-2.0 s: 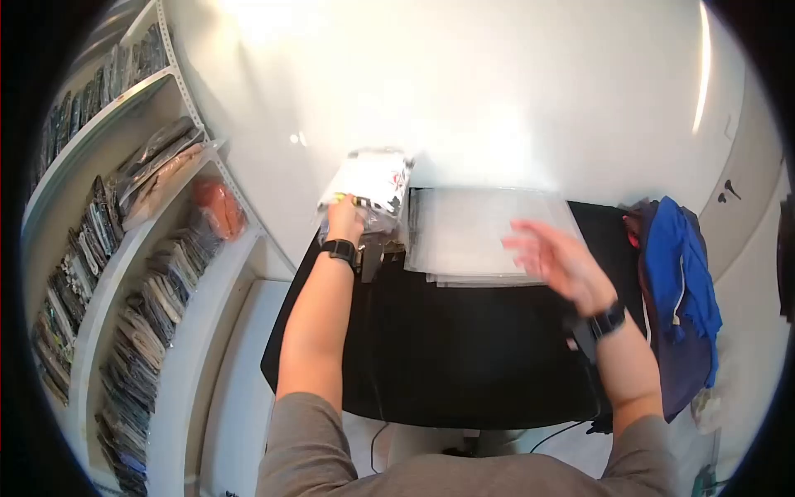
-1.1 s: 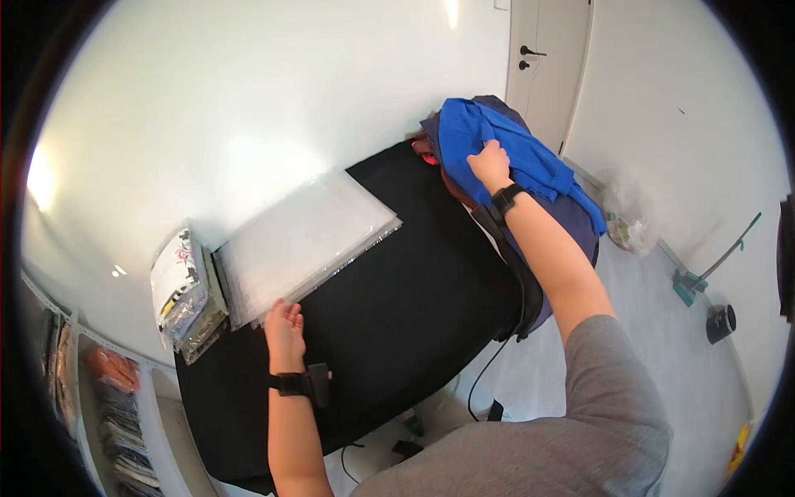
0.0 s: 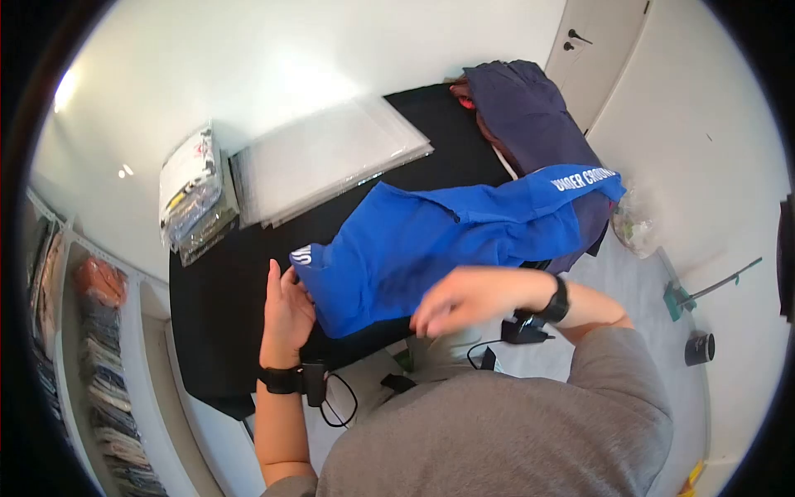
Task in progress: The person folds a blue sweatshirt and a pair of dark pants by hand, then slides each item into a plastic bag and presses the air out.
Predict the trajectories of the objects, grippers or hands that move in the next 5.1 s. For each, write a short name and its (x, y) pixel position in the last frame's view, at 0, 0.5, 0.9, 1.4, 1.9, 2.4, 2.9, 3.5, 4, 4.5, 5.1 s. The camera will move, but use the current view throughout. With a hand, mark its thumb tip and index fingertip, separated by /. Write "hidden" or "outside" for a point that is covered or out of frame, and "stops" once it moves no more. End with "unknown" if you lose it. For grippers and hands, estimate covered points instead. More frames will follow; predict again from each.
blue and white sweatshirt: (435, 242) (428, 247) (432, 200) (346, 167) (204, 188) (277, 166) (372, 214) (360, 216) (379, 244) (379, 249) (363, 210)
left hand: (269, 262)/(306, 253) (328, 270)/(316, 253) (260, 215)/(257, 214) (56, 209)/(62, 209) unknown
right hand: (436, 334)/(420, 328) (496, 221)/(491, 199) (562, 118)/(558, 119) (614, 38)/(585, 28) outside (391, 5)/(376, 3) (501, 221)/(501, 226) (497, 251)/(485, 246) (504, 306)/(496, 299) (546, 278)/(533, 279) (489, 158)/(480, 160)

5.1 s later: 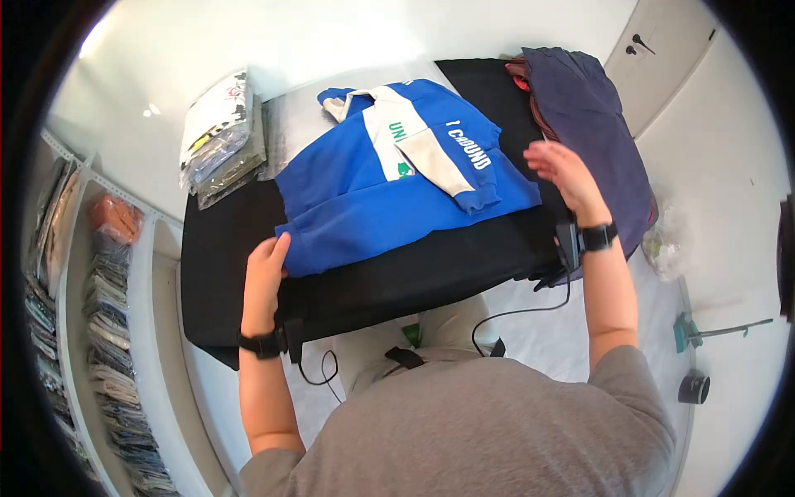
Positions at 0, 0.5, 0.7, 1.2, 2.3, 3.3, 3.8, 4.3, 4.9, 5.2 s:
blue and white sweatshirt: (397, 176) (403, 181) (402, 209) (394, 214) (395, 218) (425, 206) (420, 224) (413, 208) (428, 207) (430, 199)
left hand: (287, 236)/(294, 244) (272, 232)/(284, 228) (268, 259)/(270, 269) (271, 262)/(261, 267) (281, 221)/(291, 207) (464, 259)/(482, 225) (397, 145)/(378, 146) (341, 67)/(330, 64) (484, 281)/(466, 221) (432, 242)/(453, 204)
right hand: (541, 146)/(530, 146) (531, 183)/(536, 197) (548, 209)/(557, 215) (538, 199)/(550, 202) (467, 131)/(458, 122) (517, 241)/(518, 221) (508, 227)/(508, 224) (507, 226)/(508, 221) (470, 250)/(465, 220) (523, 239)/(519, 223)

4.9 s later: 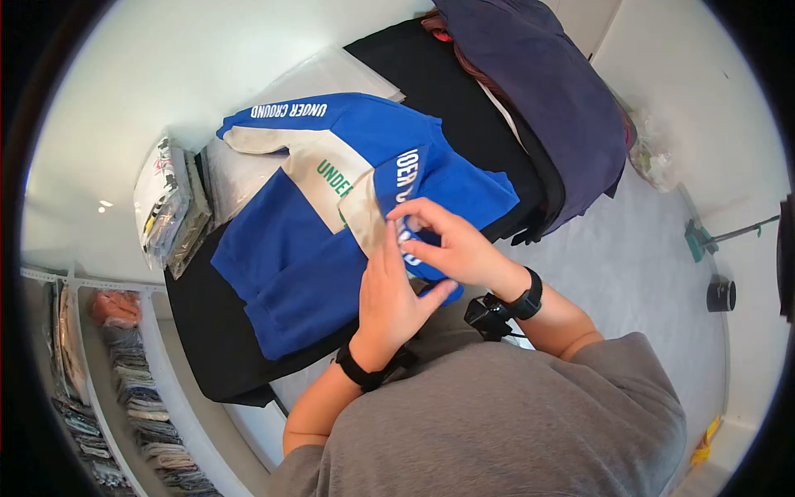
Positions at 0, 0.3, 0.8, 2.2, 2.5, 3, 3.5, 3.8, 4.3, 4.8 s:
blue and white sweatshirt: (354, 217) (352, 210) (365, 219) (320, 247) (326, 252) (315, 243) (337, 222) (338, 226) (328, 244) (355, 245)
left hand: (438, 277)/(393, 222) (365, 256)/(370, 211) (262, 294)/(271, 260) (253, 367)/(252, 336) (275, 327)/(265, 299) (241, 335)/(224, 299) (230, 246)/(227, 233) (234, 237)/(229, 234) (226, 276)/(227, 263) (232, 277)/(236, 267)
right hand: (409, 250)/(393, 220) (466, 220)/(455, 203) (502, 205)/(490, 182) (505, 203)/(498, 194) (425, 233)/(399, 214) (422, 244)/(399, 209) (315, 106)/(329, 91) (321, 97)/(334, 94) (346, 93)/(340, 101) (417, 118)/(438, 126)

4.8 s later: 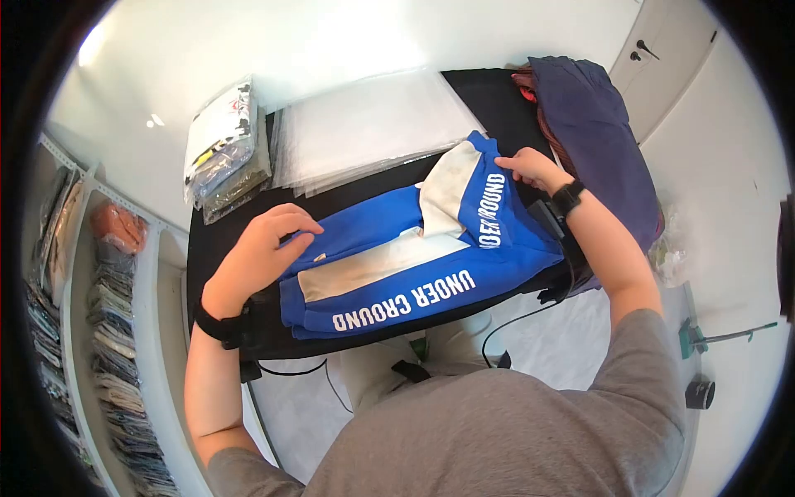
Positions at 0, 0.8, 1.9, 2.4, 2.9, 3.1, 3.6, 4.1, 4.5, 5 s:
blue and white sweatshirt: (416, 255) (434, 245) (441, 246) (439, 248) (413, 253) (410, 251) (393, 255) (399, 254) stops
left hand: (308, 241)/(316, 232) (444, 202)/(456, 185) (437, 364)/(468, 330) (420, 389)/(421, 332) (286, 255)/(277, 240) (287, 268)/(272, 261) (270, 265)/(278, 284) (293, 264)/(295, 259) (270, 268)/(272, 284) (298, 266)/(303, 261)
right hand: (498, 162)/(512, 176) (488, 159)/(500, 155) (514, 181)/(494, 164) (506, 170)/(499, 169) (499, 167)/(504, 174) (497, 168)/(504, 172) (407, 270)/(384, 236) (359, 311)/(350, 275) (360, 313)/(351, 275) (334, 330)/(320, 291)

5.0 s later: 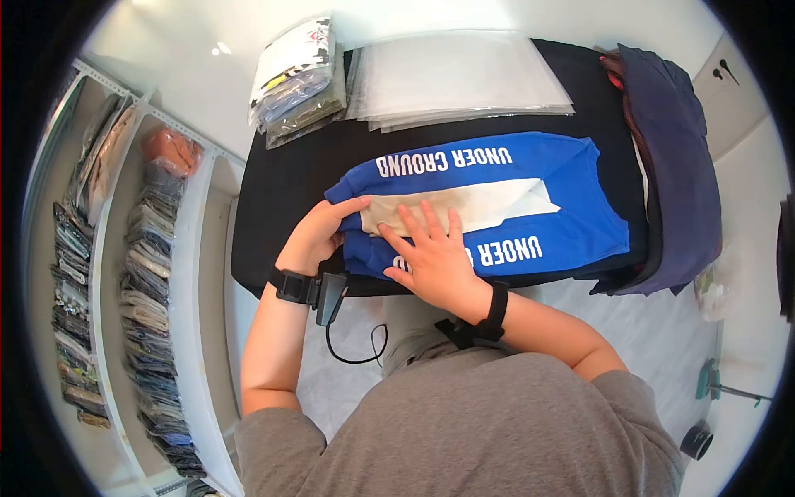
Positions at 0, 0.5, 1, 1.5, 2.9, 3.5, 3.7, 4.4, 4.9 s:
blue and white sweatshirt: (478, 205) (485, 202) (538, 200) (531, 204) (569, 207) (559, 202) (554, 201) (598, 211) (514, 201)
left hand: (366, 196)/(370, 194) (362, 203)/(364, 193) (536, 196)/(496, 172) (442, 195)/(433, 180) (586, 235)/(587, 196) (565, 239)/(575, 204) (497, 156)/(495, 163) (561, 236)/(587, 219) (508, 269)/(523, 222)
right hand: (390, 271)/(384, 227) (440, 249)/(445, 208) (550, 172)/(515, 177) (521, 201)/(515, 173) (594, 212)/(561, 199) (585, 237)/(592, 209) (584, 240)/(590, 212) (579, 229)/(589, 190) (557, 193)/(534, 198)

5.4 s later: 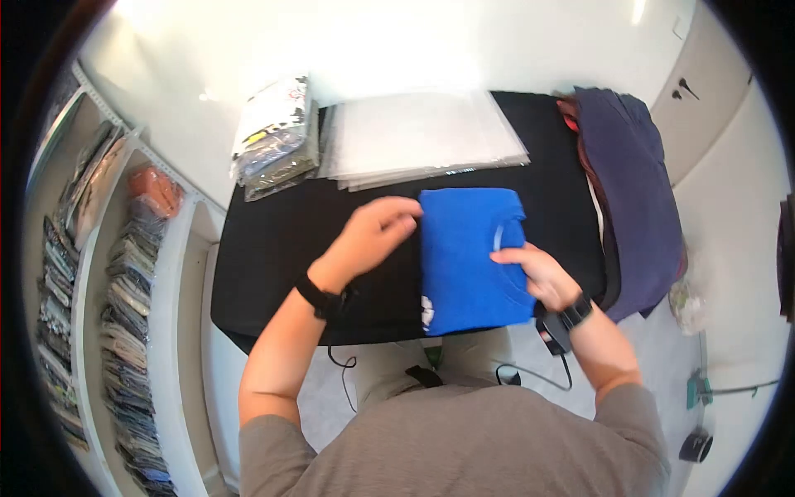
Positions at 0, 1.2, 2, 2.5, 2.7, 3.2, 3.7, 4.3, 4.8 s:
blue and white sweatshirt: (472, 258) (542, 260) (604, 272) (591, 285) (572, 292) (510, 320) (529, 258) (505, 253) (471, 197)
clear plastic bag: hidden (430, 132) (468, 185) (475, 204) (473, 206) (492, 202) (488, 201) (482, 217) (477, 206)
left hand: (409, 231)/(416, 212) (348, 174)/(341, 178) (455, 262)/(452, 227) (441, 301)/(450, 271) (440, 281)/(447, 251) (443, 268)/(476, 228) (458, 284)/(496, 247) (502, 344)/(519, 321) (487, 316)/(495, 287)
right hand: (495, 257)/(482, 244) (561, 271)/(558, 255) (621, 298)/(616, 278) (610, 308)/(601, 291) (597, 311)/(591, 287) (539, 318)/(526, 294) (539, 262)/(538, 248) (523, 267)/(509, 259) (477, 212)/(463, 212)

